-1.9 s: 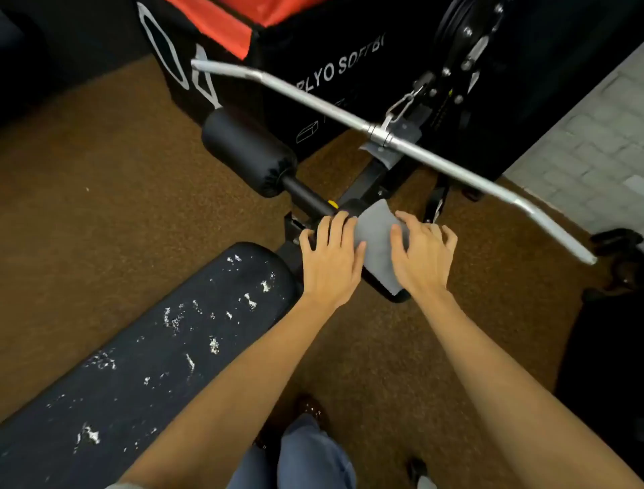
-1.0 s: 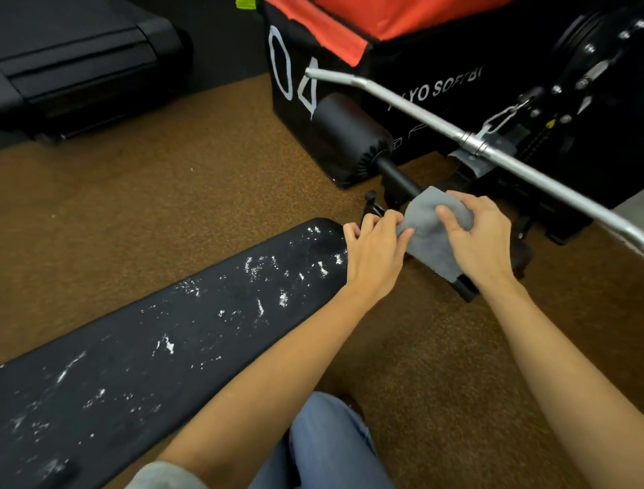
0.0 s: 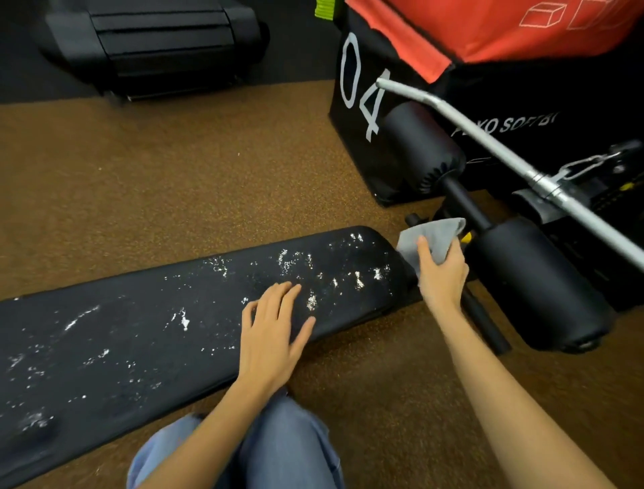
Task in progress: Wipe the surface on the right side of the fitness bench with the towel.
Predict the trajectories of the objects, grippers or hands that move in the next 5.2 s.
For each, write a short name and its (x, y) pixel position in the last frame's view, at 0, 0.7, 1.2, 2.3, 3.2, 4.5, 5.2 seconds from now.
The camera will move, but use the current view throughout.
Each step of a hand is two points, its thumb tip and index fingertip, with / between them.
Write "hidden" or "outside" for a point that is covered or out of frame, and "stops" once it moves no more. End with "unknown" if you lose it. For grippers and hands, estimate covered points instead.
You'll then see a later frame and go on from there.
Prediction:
small gray towel: (429, 240) (374, 277) (368, 269) (384, 293) (363, 283) (359, 286) (372, 238)
left hand: (310, 316)/(297, 287) (302, 343)/(270, 294) (302, 342)/(268, 292) (303, 341)/(264, 291) (304, 341)/(265, 292) (304, 342)/(264, 299) (301, 328)/(270, 297)
right hand: (422, 238)/(438, 228) (360, 296)/(358, 269) (364, 268)/(365, 244) (388, 314)/(367, 287) (374, 288)/(363, 276) (367, 297)/(353, 276) (377, 245)/(376, 234)

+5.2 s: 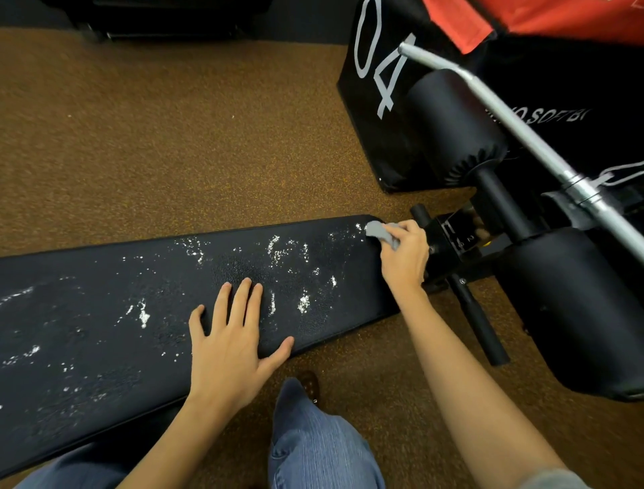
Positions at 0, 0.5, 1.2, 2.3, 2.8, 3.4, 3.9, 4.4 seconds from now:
small gray towel: (380, 233) (370, 228) (369, 241) (372, 222) (347, 219) (307, 257) (294, 283) (306, 282)
left hand: (288, 338)/(253, 294) (289, 338)/(254, 294) (290, 337)/(253, 293) (290, 338)/(254, 292) (290, 337)/(254, 291) (293, 357)/(253, 293) (287, 364)/(253, 292) (284, 362)/(254, 283)
right hand: (386, 241)/(385, 228) (375, 236)/(373, 225) (372, 246)/(370, 234) (373, 223)/(384, 226) (352, 216)/(360, 229) (307, 262)/(308, 255) (286, 287)/(293, 286) (299, 289)/(304, 268)

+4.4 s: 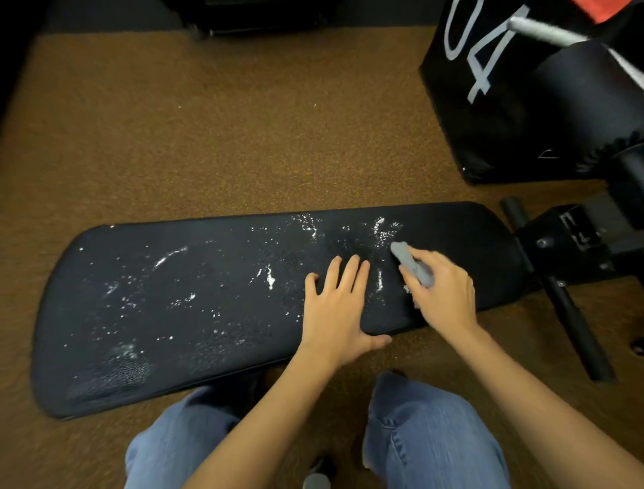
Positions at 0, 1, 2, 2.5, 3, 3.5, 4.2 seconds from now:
small gray towel: (411, 263) (414, 307) (450, 268) (433, 298) (435, 290) (471, 256) (419, 275)
right hand: (403, 269)/(408, 250) (415, 315)/(409, 297) (452, 273)/(450, 263) (435, 307)/(429, 285) (440, 298)/(432, 282) (474, 262)/(471, 251) (420, 288)/(419, 255)

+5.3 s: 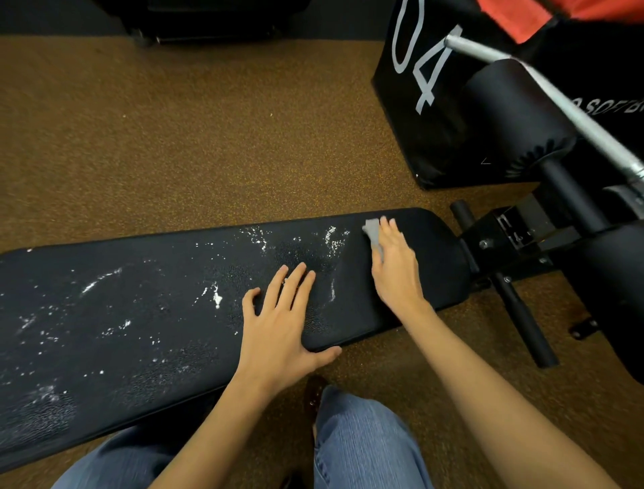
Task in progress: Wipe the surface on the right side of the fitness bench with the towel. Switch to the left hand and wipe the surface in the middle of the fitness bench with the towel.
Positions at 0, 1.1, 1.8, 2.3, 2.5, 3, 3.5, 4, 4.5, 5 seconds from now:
small gray towel: (372, 233) (337, 226) (322, 259) (323, 286) (337, 242) (338, 227) (317, 220) (298, 247) (314, 248) (317, 252)
left hand: (341, 349)/(309, 275) (330, 345)/(274, 268) (325, 337)/(276, 273) (310, 322)/(273, 275) (312, 322)/(275, 273) (309, 322)/(275, 271) (309, 324)/(275, 271) (306, 326)/(272, 271) (305, 303)/(271, 259) (345, 281)/(324, 245)
right hand: (379, 243)/(386, 216) (333, 225)/(340, 225) (319, 266)/(321, 264) (319, 290)/(316, 284) (332, 239)/(335, 243) (329, 222)/(336, 230) (309, 215)/(317, 224) (290, 248)/(297, 252) (300, 244)/(306, 253) (368, 280)/(364, 251)

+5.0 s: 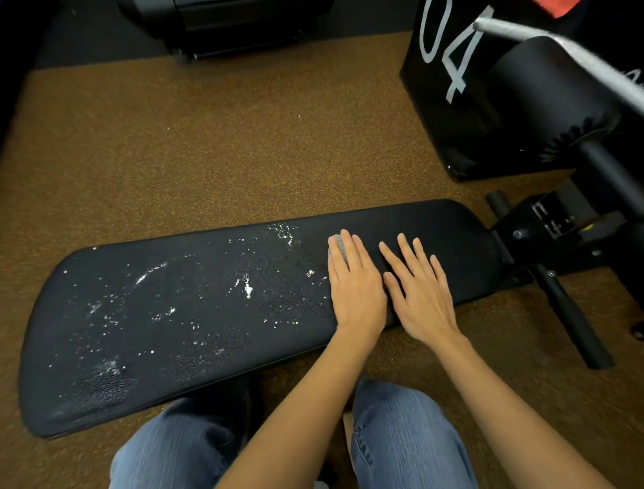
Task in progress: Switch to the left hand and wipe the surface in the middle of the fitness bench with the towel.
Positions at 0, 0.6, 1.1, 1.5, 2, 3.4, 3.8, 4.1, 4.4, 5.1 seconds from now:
small gray towel: (340, 246) (332, 251) (325, 256) (320, 260) (316, 282) (336, 297) (325, 279) (306, 238) (317, 260) (303, 240)
left hand: (368, 274)/(347, 239) (342, 284)/(358, 244) (338, 292)/(358, 283) (322, 268)/(323, 238) (315, 297)/(307, 295) (340, 308)/(335, 303) (327, 288)/(321, 290) (305, 251)/(301, 249) (310, 267)/(306, 270) (303, 249)/(301, 250)
right hand: (391, 272)/(387, 244) (390, 272)/(387, 242) (390, 273)/(386, 243) (389, 273)/(387, 243) (389, 273)/(387, 244) (354, 269)/(351, 239) (352, 271)/(351, 241) (352, 271)/(352, 245) (348, 281)/(349, 251) (342, 286)/(342, 252)

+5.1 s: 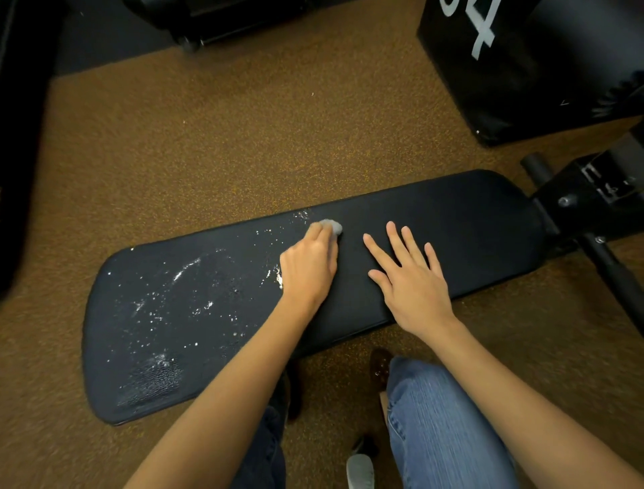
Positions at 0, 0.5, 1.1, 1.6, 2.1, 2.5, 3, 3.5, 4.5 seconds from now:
small gray towel: (331, 227) (346, 248) (335, 219) (292, 203) (305, 214) (307, 217) (341, 235) (331, 233) (320, 262)
left hand: (332, 236)/(329, 237) (345, 258)/(346, 254) (332, 230)/(332, 226) (293, 208)/(293, 208) (306, 220)/(303, 222) (307, 223)/(303, 223) (339, 246)/(339, 244) (331, 243)/(327, 242) (322, 272)/(319, 277)

